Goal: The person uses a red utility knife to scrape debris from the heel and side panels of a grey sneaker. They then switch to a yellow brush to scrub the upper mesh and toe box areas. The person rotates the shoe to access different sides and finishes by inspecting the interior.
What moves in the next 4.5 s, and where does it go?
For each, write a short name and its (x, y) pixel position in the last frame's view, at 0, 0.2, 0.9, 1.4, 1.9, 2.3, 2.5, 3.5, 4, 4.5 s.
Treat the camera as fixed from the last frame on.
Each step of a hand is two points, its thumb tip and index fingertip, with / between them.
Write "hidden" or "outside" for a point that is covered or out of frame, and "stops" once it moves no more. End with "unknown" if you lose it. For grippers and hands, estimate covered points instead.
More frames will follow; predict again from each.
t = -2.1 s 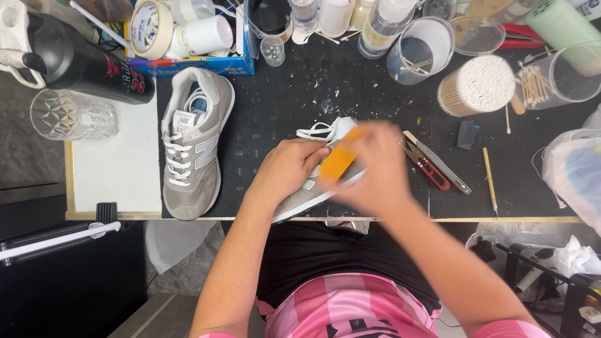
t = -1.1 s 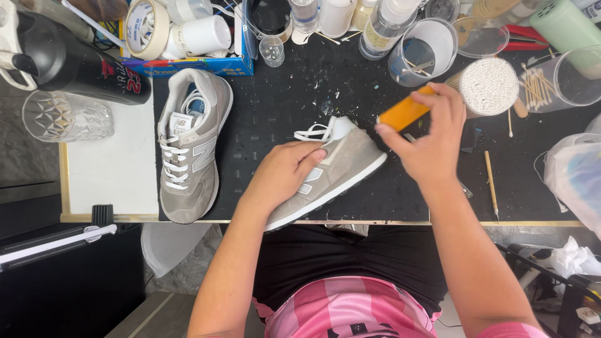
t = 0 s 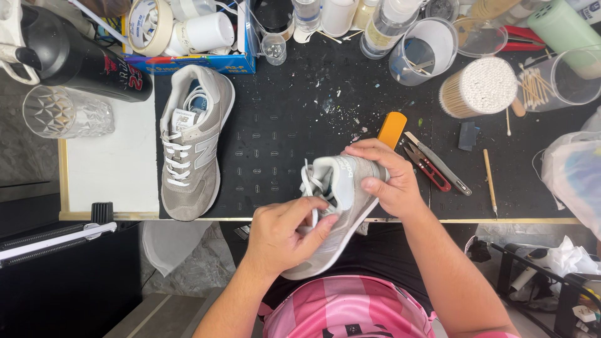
grey suede sneaker: (334, 216) (338, 223) (334, 234) (328, 237) (322, 246) (330, 241) (323, 250) (340, 235) stops
yellow brush: (391, 131) (391, 131) (381, 134) (352, 178) (337, 218) (350, 195) (341, 212) (377, 146) (380, 131) (380, 131)
left hand: (332, 217)/(322, 206) (332, 210)/(308, 197) (332, 192)/(332, 190) (326, 186)/(330, 185) (324, 182)/(330, 182) (323, 185)/(329, 186) (321, 183)/(329, 186) (325, 188)/(328, 191) (365, 216)/(362, 179) (345, 222)/(341, 214)
right hand: (360, 184)/(349, 153) (356, 196)/(347, 164) (366, 163)/(371, 126) (342, 209)/(336, 164) (334, 248)/(323, 209) (342, 226)/(336, 187) (336, 243)/(328, 206) (367, 171)/(367, 136) (370, 160)/(373, 129) (365, 211)/(361, 173)

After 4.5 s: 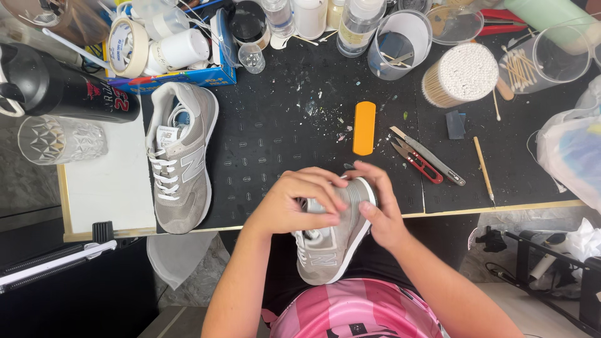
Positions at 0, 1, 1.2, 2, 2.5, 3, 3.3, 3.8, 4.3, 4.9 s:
grey suede sneaker: (334, 233) (339, 228) (351, 228) (359, 231) (354, 229) (352, 230) (351, 228) (348, 230) (328, 207) (320, 203)
left hand: (335, 219)/(330, 212) (354, 266)/(329, 171) (374, 264)/(339, 178) (368, 227)/(357, 181) (351, 184)/(341, 171) (350, 192)/(352, 169) (340, 174)/(349, 163) (336, 179)/(342, 169) (310, 129)/(317, 132) (317, 203)/(311, 175)
right hand: (357, 207)/(353, 169) (368, 202)/(340, 188) (391, 247)/(352, 206) (415, 200)/(388, 191) (367, 195)/(356, 172) (362, 225)/(357, 200) (360, 236)/(363, 226) (370, 214)/(365, 204) (360, 208)/(340, 171) (336, 184)/(321, 174)

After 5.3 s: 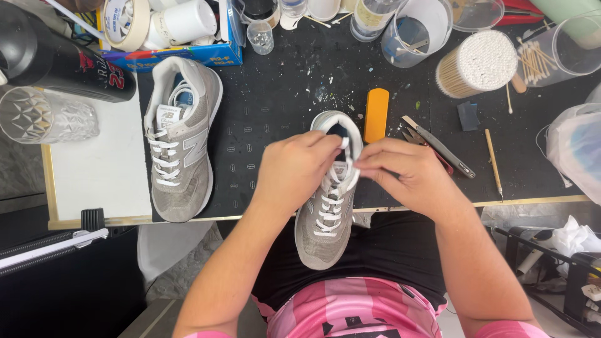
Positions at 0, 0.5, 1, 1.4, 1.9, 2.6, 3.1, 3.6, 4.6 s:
grey suede sneaker: (329, 192) (331, 193) (332, 186) (331, 182) (331, 162) (331, 157) (336, 174) stops
yellow brush: (376, 115) (376, 115) (376, 115) (376, 115) (376, 115) (376, 115) (376, 115) (376, 115) (393, 101)
left hand: (336, 153)/(336, 145) (352, 187)/(341, 168) (335, 163)/(324, 167) (295, 149)/(294, 161) (340, 175)/(339, 113) (347, 159)/(336, 107) (351, 149)/(352, 125) (353, 153)/(352, 129) (350, 149)/(357, 124)
right hand: (364, 174)/(360, 164) (372, 157)/(370, 149) (380, 156)/(385, 147) (375, 183)/(381, 112) (356, 175)/(390, 132) (369, 169)/(384, 140) (366, 170)/(378, 130) (362, 182)/(372, 143) (384, 120)/(393, 75)

